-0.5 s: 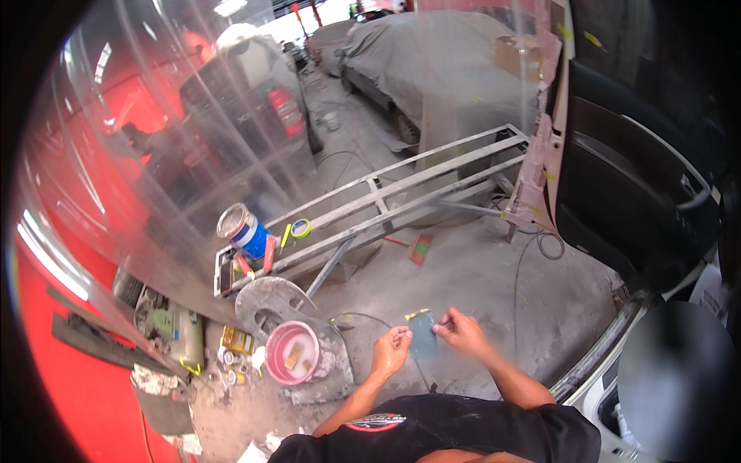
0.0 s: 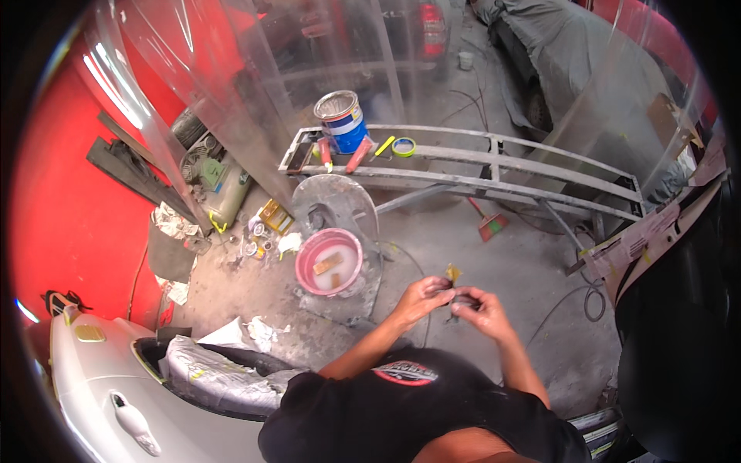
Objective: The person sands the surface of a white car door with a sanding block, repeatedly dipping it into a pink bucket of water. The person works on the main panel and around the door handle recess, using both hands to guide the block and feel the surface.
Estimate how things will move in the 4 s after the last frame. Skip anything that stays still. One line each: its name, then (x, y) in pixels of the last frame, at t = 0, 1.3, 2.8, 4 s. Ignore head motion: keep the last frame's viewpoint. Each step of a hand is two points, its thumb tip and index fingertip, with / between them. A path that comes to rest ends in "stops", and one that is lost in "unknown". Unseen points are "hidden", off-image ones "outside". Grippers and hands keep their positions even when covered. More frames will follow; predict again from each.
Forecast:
yellow-backed grey sandpaper sheet: (454, 296) (384, 214) (278, 275) (319, 282)
yellow printed sandpaper sheet: (453, 278) (403, 198) (323, 234) (323, 283)
left hand: (451, 293)/(451, 283) (380, 218)/(379, 225) (276, 299)/(268, 296) (305, 290)/(304, 277)
right hand: (453, 309)/(454, 297) (408, 202)/(409, 200) (331, 215)/(325, 213) (312, 271)/(313, 259)

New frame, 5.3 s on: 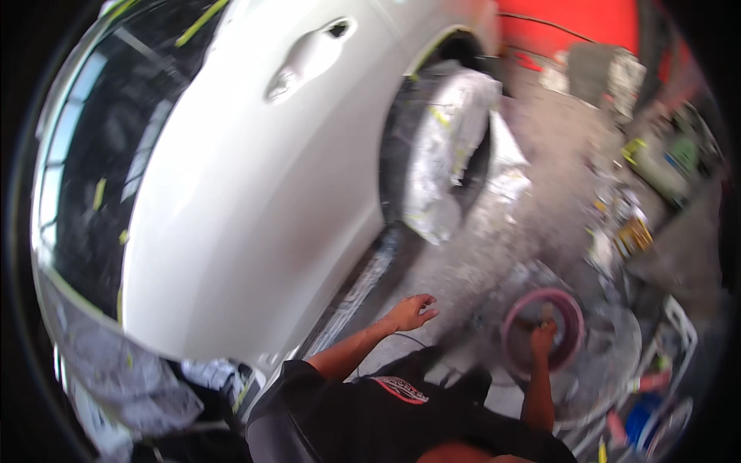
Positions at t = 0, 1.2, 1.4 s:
tan sanding block: (546, 315) (294, 229) (241, 310)
left hand: (437, 312)/(433, 300) (170, 338)/(145, 330) (169, 331)/(155, 330)
right hand: (539, 329)/(550, 320) (297, 225)/(321, 210) (244, 306)/(254, 291)

